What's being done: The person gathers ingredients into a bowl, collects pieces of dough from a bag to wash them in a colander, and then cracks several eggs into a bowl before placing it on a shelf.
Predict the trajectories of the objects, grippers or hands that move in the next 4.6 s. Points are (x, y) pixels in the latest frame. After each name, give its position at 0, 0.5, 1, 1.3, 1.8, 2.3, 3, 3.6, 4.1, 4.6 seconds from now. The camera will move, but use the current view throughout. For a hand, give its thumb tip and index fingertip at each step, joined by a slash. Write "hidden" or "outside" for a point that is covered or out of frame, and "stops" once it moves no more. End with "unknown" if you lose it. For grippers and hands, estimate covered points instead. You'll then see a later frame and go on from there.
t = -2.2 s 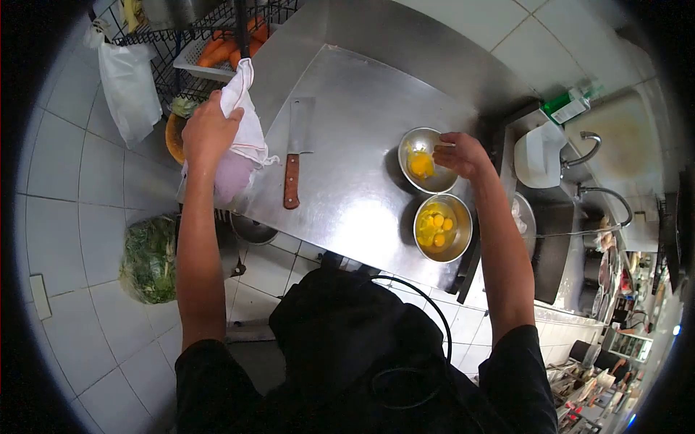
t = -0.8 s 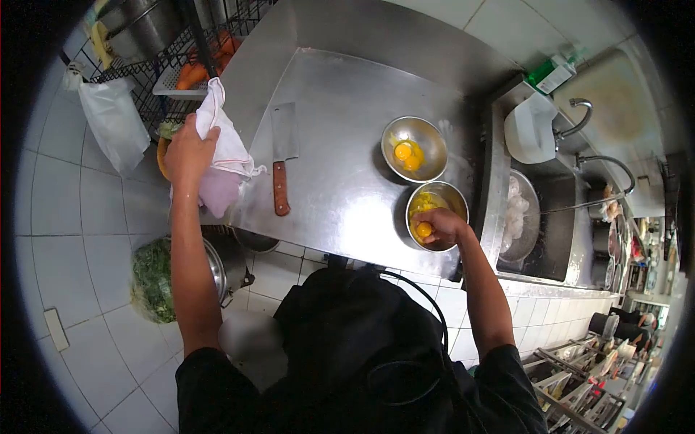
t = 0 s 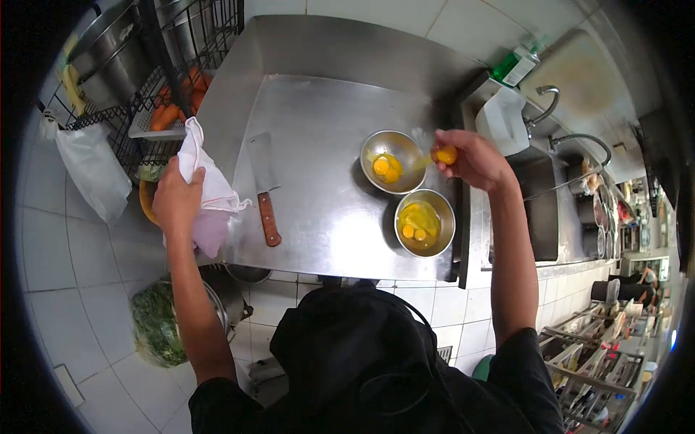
egg yolk: hidden hidden (405, 229) (415, 223) (443, 190) hidden hidden hidden hidden hidden
egg yolk: hidden hidden hidden hidden hidden hidden hidden (428, 218) (461, 190) (442, 208)
left hand: (199, 171)/(175, 159) (199, 170)/(175, 159) (199, 171)/(176, 158) (200, 171)/(177, 158) (199, 171)/(176, 158) (197, 171)/(177, 161) (200, 170)/(178, 158) (199, 171)/(177, 160) (199, 171)/(176, 159) (208, 163)/(190, 146)
right hand: (438, 136)/(435, 148) (423, 190)/(420, 194) (406, 215)/(401, 221) (417, 211)/(411, 215) (446, 168)/(440, 178) (401, 144)/(400, 145) (425, 207)/(418, 208) (433, 201)/(427, 204) (468, 171)/(459, 176) (446, 191)/(440, 195)

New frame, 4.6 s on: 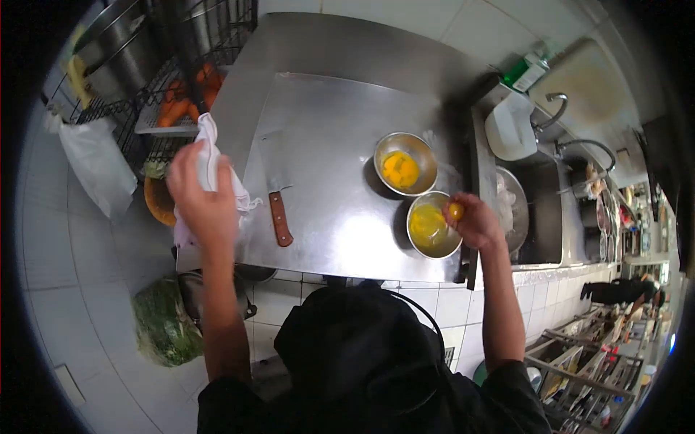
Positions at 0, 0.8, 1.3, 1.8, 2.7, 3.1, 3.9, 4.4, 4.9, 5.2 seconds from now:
steel bowl of egg yolks: (405, 164) (407, 164) (433, 131) stops
steel bowl of egg whites: (435, 225) (435, 225) (435, 225) (435, 225) (438, 224) (410, 197) (337, 115) stops
left hand: (227, 161)/(208, 142) (395, 179)/(384, 176) (429, 147)/(416, 141) (514, 221)/(513, 212) (439, 249)/(427, 253) (409, 225)/(398, 225) (519, 207)/(519, 206) (551, 201)/(548, 200) (544, 136)/(540, 129) (543, 138)/(541, 136)
right hand: (460, 194)/(454, 198) (464, 145)/(457, 141) (554, 194)/(551, 190) (528, 188)/(524, 186) (538, 191)/(537, 191) (544, 190)/(542, 192) (548, 196)/(546, 194) (568, 193)/(566, 190) (562, 199)/(559, 197) (565, 211)/(563, 209)

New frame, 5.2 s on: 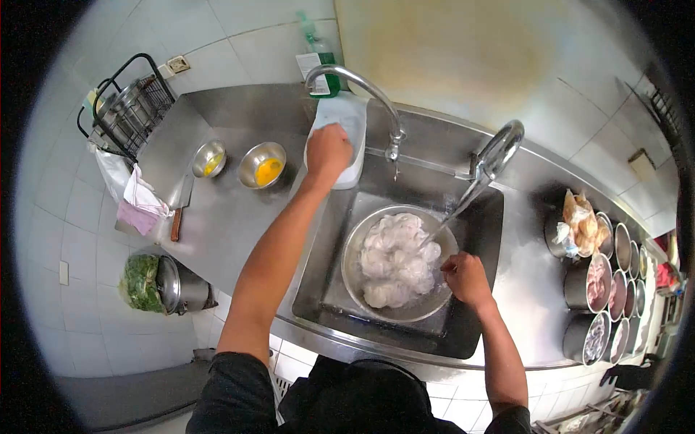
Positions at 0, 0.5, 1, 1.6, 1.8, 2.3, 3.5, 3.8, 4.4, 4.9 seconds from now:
steel bowl of egg yolks: (263, 166) (263, 166) (263, 166) (254, 177) (250, 189) (374, 354) (594, 419) (609, 414) hidden hidden
left hand: (346, 145)/(346, 143) (413, 260)/(415, 259) (270, 198)/(270, 198) (240, 195)/(236, 194) (226, 207)/(226, 201) (335, 369)/(338, 357) (594, 418)/(596, 413) (612, 411)/(614, 408) unknown
right hand: (449, 271)/(445, 267) (425, 243)/(420, 239) (434, 280)/(433, 276) (401, 354)/(401, 351) (401, 362)/(401, 359) outside/(442, 433) outside outside outside outside

